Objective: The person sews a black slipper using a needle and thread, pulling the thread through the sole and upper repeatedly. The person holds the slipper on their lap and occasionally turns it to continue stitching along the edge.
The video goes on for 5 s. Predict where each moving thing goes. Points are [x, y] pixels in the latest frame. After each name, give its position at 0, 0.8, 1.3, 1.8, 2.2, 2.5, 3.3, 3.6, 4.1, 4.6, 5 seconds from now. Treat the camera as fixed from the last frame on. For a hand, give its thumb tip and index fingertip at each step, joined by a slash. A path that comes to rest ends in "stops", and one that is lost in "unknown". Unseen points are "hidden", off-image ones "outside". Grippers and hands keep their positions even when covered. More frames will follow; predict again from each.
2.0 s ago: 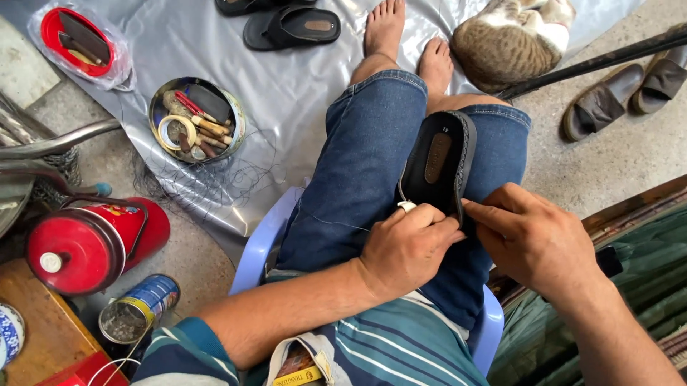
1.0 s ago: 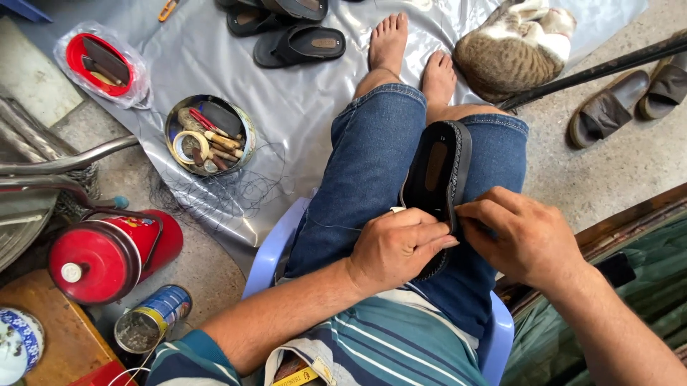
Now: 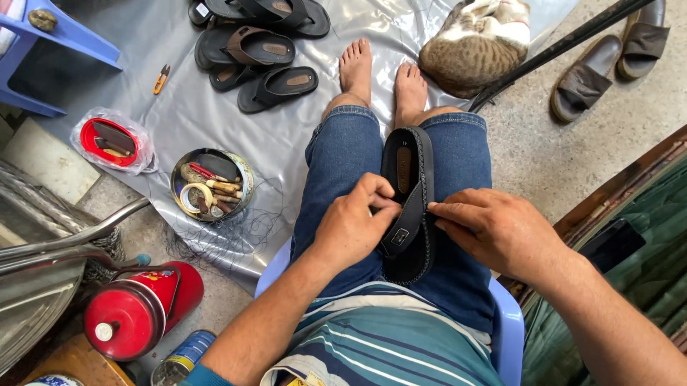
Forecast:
wooden-handled stitching awl needle: hidden hidden [457, 216] [462, 219] [466, 222] [465, 217] [466, 221] [472, 218] [428, 212] hidden hidden
thin sewing thread: hidden [458, 219] [436, 220] [434, 234] [432, 228] [358, 230] [424, 214] [428, 216] [349, 203] [331, 217] [317, 226]
left hand: [395, 210]/[389, 197] [442, 237]/[441, 202] [428, 237]/[430, 229] [401, 237]/[416, 220] [369, 225]/[374, 224] [289, 194]/[306, 213] [391, 204]/[406, 186] [372, 202]/[384, 187] [290, 179]/[282, 153] [402, 224]/[397, 221] [413, 230]/[416, 221]
right hand: [441, 226]/[429, 206] [493, 239]/[458, 200] [451, 222]/[454, 219] unknown

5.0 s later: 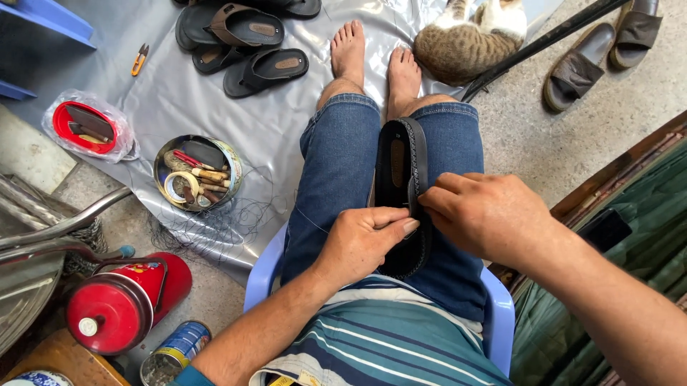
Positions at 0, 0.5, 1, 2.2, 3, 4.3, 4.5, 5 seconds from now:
wooden-handled stitching awl needle: hidden hidden hidden [446, 200] [451, 198] [531, 213] [560, 185] [428, 204]
thin sewing thread: [313, 221] [380, 215] hidden [426, 214] [439, 211] [452, 209] [447, 210] [311, 193]
left hand: [413, 223]/[415, 214] [358, 224]/[365, 220] [387, 207]/[385, 184] [418, 228]/[417, 221] [383, 213]/[393, 194] [342, 193]/[354, 189] [250, 169]/[256, 179] [398, 217]/[397, 193]
right hand: [431, 212]/[434, 207] [432, 214]/[434, 209] [431, 216]/[428, 205] [440, 212]/[459, 217] [448, 207]/[446, 198] [495, 219]/[488, 211] [547, 199]/[538, 178] [454, 214]/[421, 199]

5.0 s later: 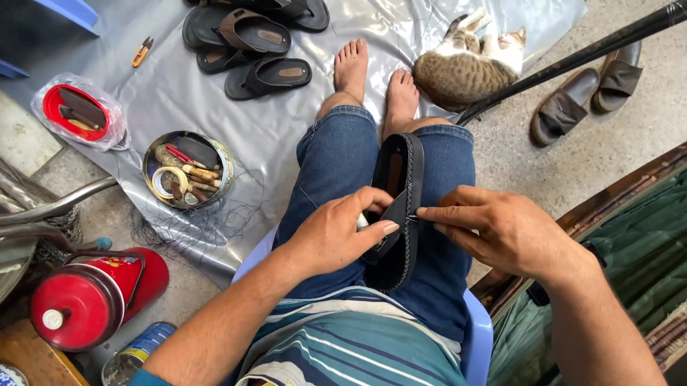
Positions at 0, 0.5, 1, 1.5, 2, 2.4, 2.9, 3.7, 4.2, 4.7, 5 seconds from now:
black flip-flop slipper: [395, 210] [393, 210] [396, 199] [394, 199] [391, 198] [392, 209] [397, 210] [400, 213] [404, 208] [404, 214] [410, 219]
wooden-handled stitching awl needle: [421, 218] [418, 217] [424, 219] [430, 221] [435, 222] hidden hidden [448, 211] [453, 234] [434, 236] [643, 235]
thin sewing thread: [307, 196] [304, 199] [323, 218] [314, 211] [310, 210] [369, 223] [394, 224] [437, 227] [311, 210] [416, 226] [415, 232]
left hand: [391, 227]/[391, 204] [388, 225]/[387, 219] [419, 242]/[417, 230] [413, 241]/[411, 230] [411, 241]/[408, 229] [344, 231]/[348, 232] [382, 208]/[387, 198] [394, 214]/[411, 192] [411, 221]/[416, 216] [407, 242]/[413, 237] [392, 241]/[402, 224]
right hand: [445, 230]/[414, 212] [445, 227]/[413, 210] [445, 227]/[422, 209] [438, 224]/[419, 212] [422, 219]/[418, 211] [426, 228]/[417, 213] [428, 228]/[419, 212] [482, 240]/[452, 203] [424, 234]/[418, 222] [422, 244]/[432, 242] [682, 204]/[678, 193]

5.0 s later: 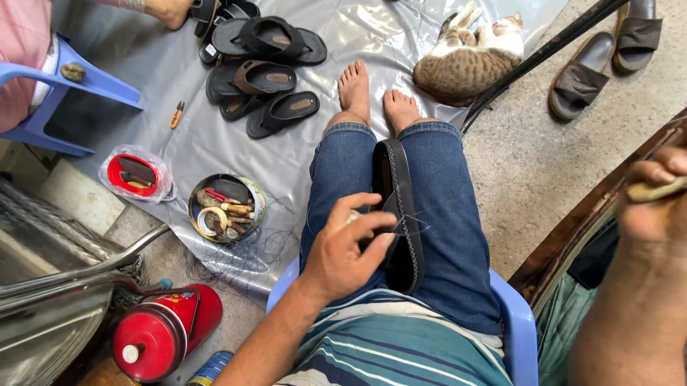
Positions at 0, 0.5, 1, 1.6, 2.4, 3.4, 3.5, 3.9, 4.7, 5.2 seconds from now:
wooden-handled stitching awl needle: [653, 190] [450, 216] [457, 214] [472, 194] [411, 212] hidden hidden hidden [446, 195] [453, 214]
thin sewing thread: [412, 224] [415, 226] [415, 212] [424, 207] [311, 214] [313, 224] [309, 218] [349, 216] [439, 212] [424, 203]
left hand: [387, 234]/[393, 217] [364, 228]/[371, 228] [374, 220]/[388, 196] [312, 193]/[329, 197] [393, 228]/[389, 224] [401, 233]/[400, 223] [389, 231]/[391, 221] [367, 227]/[375, 225] [383, 214]/[392, 193] [412, 213]/[413, 204]
right hand: [685, 150]/[677, 139] [428, 213]/[428, 209] [425, 206]/[422, 205] [447, 200]/[439, 184] [439, 222]/[408, 208] [423, 219]/[424, 219] [424, 220]/[421, 217] [422, 222]/[416, 214] [485, 216]/[451, 182] [431, 225]/[425, 190]

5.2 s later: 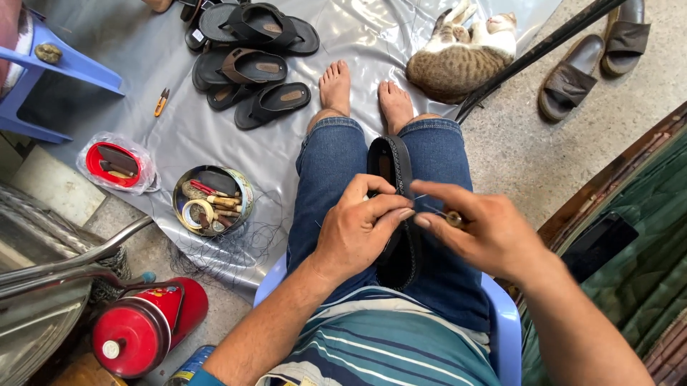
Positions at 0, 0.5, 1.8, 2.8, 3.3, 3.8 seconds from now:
black flip-flop slipper: [393, 206] [393, 211] [390, 214] [428, 237] [416, 242] [407, 201]
wooden-handled stitching awl needle: [448, 216] [446, 225] [442, 218] [562, 249] [533, 251] [506, 265]
thin sewing thread: [419, 204] [411, 222] [403, 214] hidden hidden hidden
left hand: [406, 214]/[407, 205] [398, 235]/[400, 229] [376, 218]/[389, 194] [393, 300]/[428, 288] [401, 301]/[428, 297] [373, 243]/[398, 237]
right hand: [425, 226]/[420, 191] [433, 227]/[436, 220] [412, 209]/[409, 203] [524, 228]/[526, 194] [511, 232]/[512, 201] [476, 256]/[485, 226]

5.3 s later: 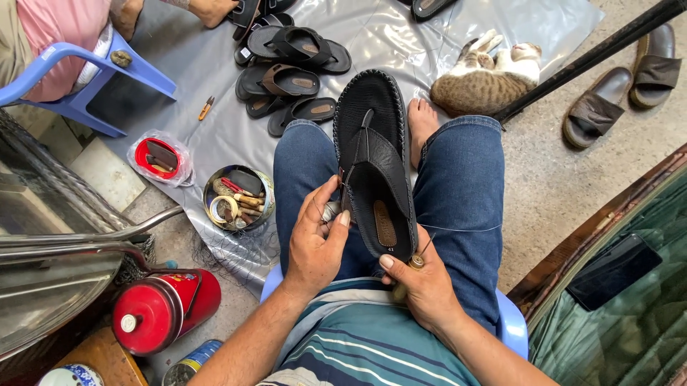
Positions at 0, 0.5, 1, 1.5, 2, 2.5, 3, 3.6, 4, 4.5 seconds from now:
black flip-flop slipper: [375, 166] [447, 208] [397, 224] [396, 201] [393, 215] [395, 206] [394, 203] [397, 191] stops
wooden-handled stitching awl needle: [414, 263] [537, 210] [396, 155] [400, 140] [442, 222] [421, 213] [410, 206] hidden hidden hidden
thin sewing thread: [459, 228] [399, 224] [346, 221] [380, 223] [413, 224] [317, 217] [319, 219] [336, 232] stops
left hand: [342, 217]/[335, 181] [345, 238]/[356, 248] [273, 198]/[265, 200] [394, 226]/[389, 171] [391, 230]/[386, 208] [387, 223]/[388, 221] [384, 219]/[386, 216] [413, 228]/[411, 217] [412, 225]/[410, 214] [415, 219]/[413, 208]
right hand: [383, 260]/[395, 224] [499, 198]/[494, 163] [382, 159]/[395, 142] [386, 145]/[404, 123] [417, 227]/[415, 204] [438, 225]/[421, 208] [437, 217]/[409, 202] [442, 219]/[419, 202] [439, 213]/[419, 202] [433, 206]/[422, 200]

